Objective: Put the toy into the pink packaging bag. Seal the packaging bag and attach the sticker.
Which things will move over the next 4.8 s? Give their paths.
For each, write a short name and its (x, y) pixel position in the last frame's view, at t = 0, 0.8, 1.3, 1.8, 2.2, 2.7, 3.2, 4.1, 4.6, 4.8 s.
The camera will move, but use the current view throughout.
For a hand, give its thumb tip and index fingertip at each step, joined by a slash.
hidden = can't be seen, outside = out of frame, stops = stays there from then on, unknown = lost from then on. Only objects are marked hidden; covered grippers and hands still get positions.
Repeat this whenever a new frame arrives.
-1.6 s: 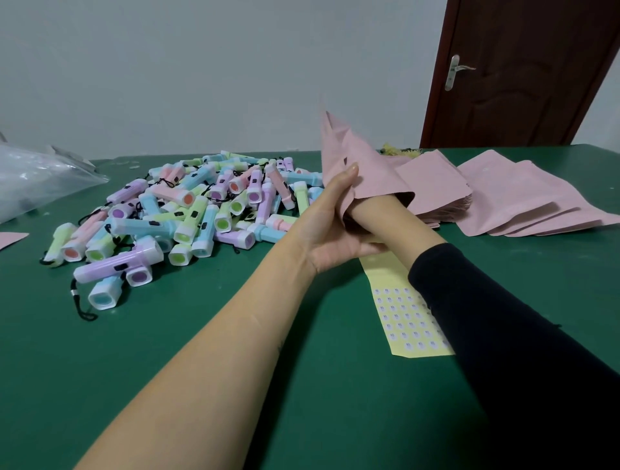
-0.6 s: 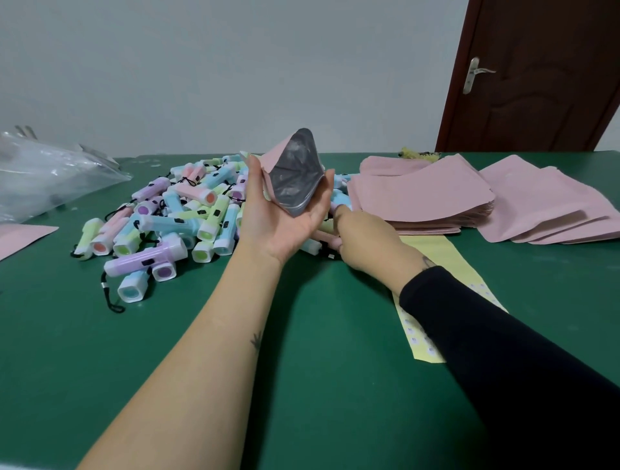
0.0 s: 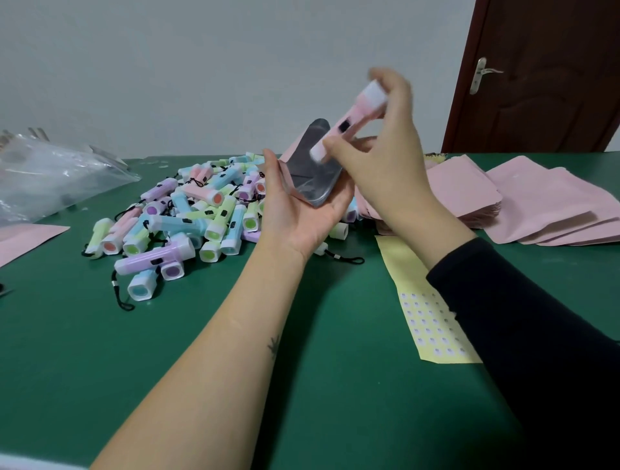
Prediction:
pink zip packaging bag: (308, 163) (313, 165) (359, 137) (344, 172) (340, 192) (344, 207) (344, 214) (350, 221) (346, 214) (346, 216)
pink toy flashlight: (349, 121) (309, 188) hidden hidden hidden hidden hidden hidden hidden hidden
left hand: (276, 141)/(331, 147) (286, 145)/(337, 149) (293, 125)/(389, 163) (327, 176)/(326, 176) (328, 174)/(325, 175) (334, 195)/(332, 192) (342, 194)/(336, 191) (345, 203)/(339, 199) stops
right hand: (330, 139)/(373, 69) (345, 149)/(318, 134) (388, 166)/(372, 168) (374, 162)/(371, 180) (349, 184)/(347, 186) (347, 183)/(347, 187) (345, 190)/(341, 196) (347, 202)/(345, 200) (347, 197)/(350, 197) (347, 204)/(349, 204)

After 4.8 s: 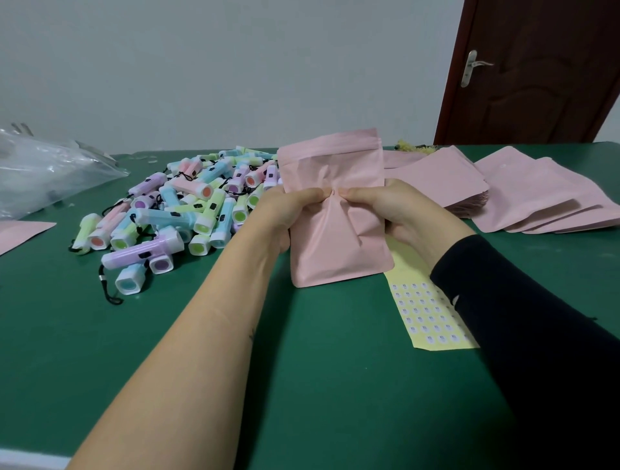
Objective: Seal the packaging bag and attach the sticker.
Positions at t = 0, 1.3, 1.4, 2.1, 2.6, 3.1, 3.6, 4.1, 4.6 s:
pink zip packaging bag: (335, 207) (328, 226) (327, 226) (340, 226) (342, 228) (341, 233) (337, 237) (334, 243) (331, 246)
left hand: (330, 197)/(325, 192) (302, 188)/(298, 177) (299, 183)/(293, 174) (287, 189)/(285, 192) (299, 188)/(296, 195) (303, 182)/(304, 187) (314, 185)/(307, 191) (313, 182)/(299, 198) (314, 178)/(305, 194)
right hand: (336, 194)/(338, 195) (316, 212)/(315, 213) (314, 211)/(313, 212) (337, 214)/(339, 210) (338, 216)/(339, 213) (336, 220)/(336, 217) (330, 225)/(329, 221) (325, 231)/(325, 229) (327, 235)/(325, 233)

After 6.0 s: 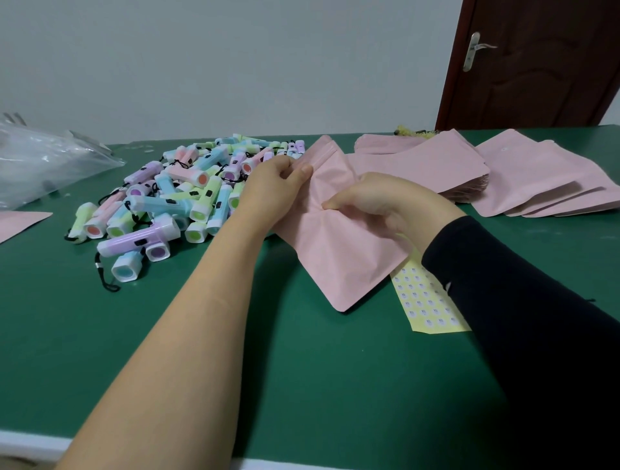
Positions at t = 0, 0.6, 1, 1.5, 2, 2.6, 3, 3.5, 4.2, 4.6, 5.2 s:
pink zip packaging bag: (336, 224) (343, 213) (346, 205) (341, 197) (327, 204) (322, 210) (323, 179) (333, 154) (311, 158) (314, 182) (297, 216)
yellow sticker sheet: (418, 276) (418, 276) (418, 276) (418, 276) (418, 276) (418, 276) (418, 276) (418, 276) (418, 276) (418, 276) (451, 273)
left hand: (305, 165)/(290, 184) (299, 168)/(288, 184) (291, 170)/(281, 190) (287, 160)/(279, 182) (293, 149)/(297, 155) (295, 146)/(297, 159) (304, 167)/(305, 165) (301, 154)/(279, 142) (296, 157)/(312, 153) (302, 181)/(295, 173) (423, 268)/(406, 247)
right hand: (322, 209)/(326, 206) (331, 202)/(334, 197) (338, 194)/(344, 189) (337, 187)/(339, 183) (323, 173)/(327, 177) (357, 137)/(370, 160) (358, 132)/(351, 146) (355, 149)/(344, 155) (332, 156)/(357, 142) (349, 187)/(342, 176) (421, 200)/(407, 200)

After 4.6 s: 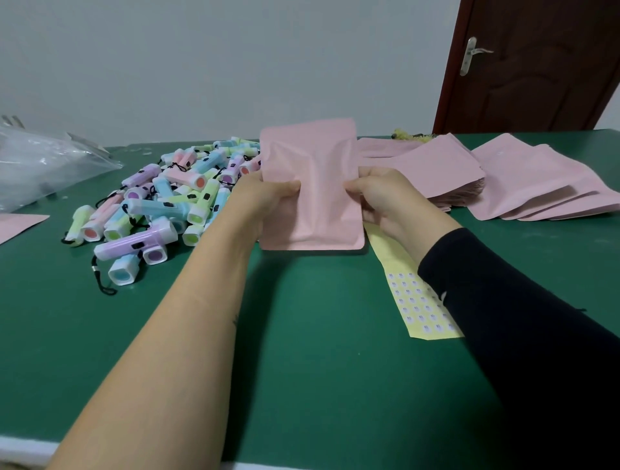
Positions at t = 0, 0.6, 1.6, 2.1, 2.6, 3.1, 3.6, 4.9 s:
pink zip packaging bag: (311, 186) (294, 219) (294, 219) (294, 219) (294, 219) (308, 221) (301, 208) (306, 226)
yellow sticker sheet: (411, 278) (446, 277) (420, 253) (424, 255) (428, 255) (415, 280) stops
left hand: (299, 184)/(292, 176) (419, 271)/(403, 250) (389, 233)/(379, 236) (390, 227)/(376, 239) (392, 228)/(374, 240) (312, 184)/(295, 166) (276, 188)/(285, 169) (285, 176)/(301, 176)
right hand: (346, 191)/(338, 180) (417, 204)/(403, 204) (405, 232)/(405, 235) (407, 228)/(411, 222) (406, 227)/(411, 224) (390, 210)/(390, 214) (339, 196)/(335, 198) (353, 192)/(351, 202)

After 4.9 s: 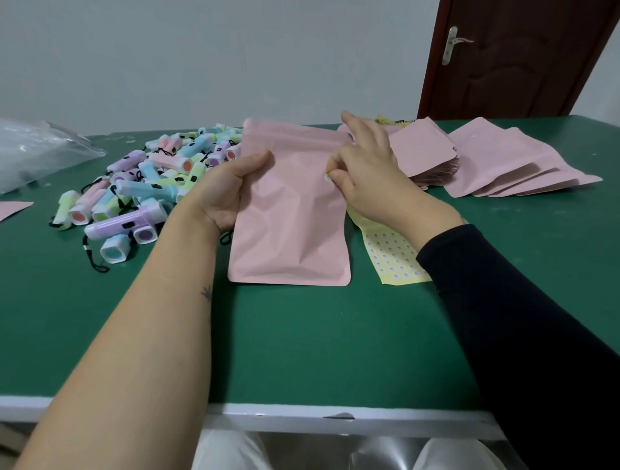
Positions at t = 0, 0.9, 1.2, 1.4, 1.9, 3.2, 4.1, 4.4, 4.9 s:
pink zip packaging bag: (292, 203) (297, 195) (307, 192) (306, 185) (316, 167) (294, 146) (307, 145) (312, 143) (374, 119)
small round sticker: (328, 174) (332, 163) (333, 159) (334, 156) (346, 142) (305, 108) (322, 108) (320, 103) hidden
left hand: (270, 156)/(285, 156) (267, 147)/(293, 148) (276, 147)/(297, 150) (271, 144)/(301, 151) (296, 158)/(309, 161) (275, 148)/(289, 145) (315, 167)/(319, 158) (307, 156)/(317, 156) (292, 164)/(302, 166)
right hand: (335, 169)/(333, 179) (324, 156)/(333, 148) (328, 162)/(328, 170) (319, 165)/(322, 175) (331, 167)/(332, 166) (324, 186)/(331, 176) (338, 168)/(342, 166) (328, 172)/(331, 164) (389, 140)/(394, 137)

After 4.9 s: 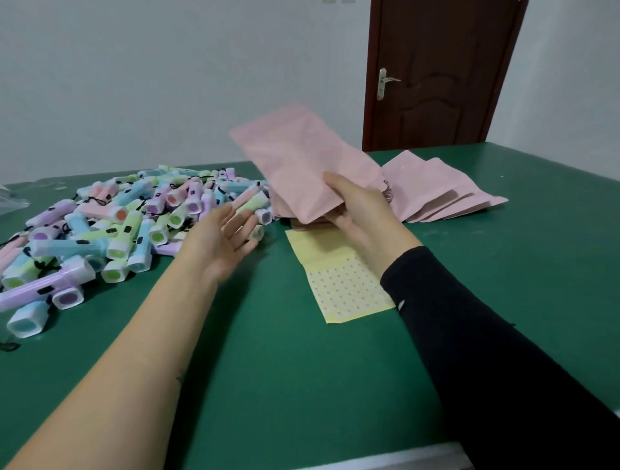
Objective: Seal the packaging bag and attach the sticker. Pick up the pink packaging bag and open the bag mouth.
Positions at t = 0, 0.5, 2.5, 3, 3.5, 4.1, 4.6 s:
pink zip packaging bag: (305, 163) (401, 154) (422, 182) (422, 184) (419, 184) stops
left hand: (233, 208)/(243, 208) (317, 252)/(318, 241) (329, 266)/(325, 247) stops
right hand: (322, 180)/(328, 176) (405, 168)/(406, 168) (442, 194)/(437, 199) (460, 188)/(469, 197) unknown

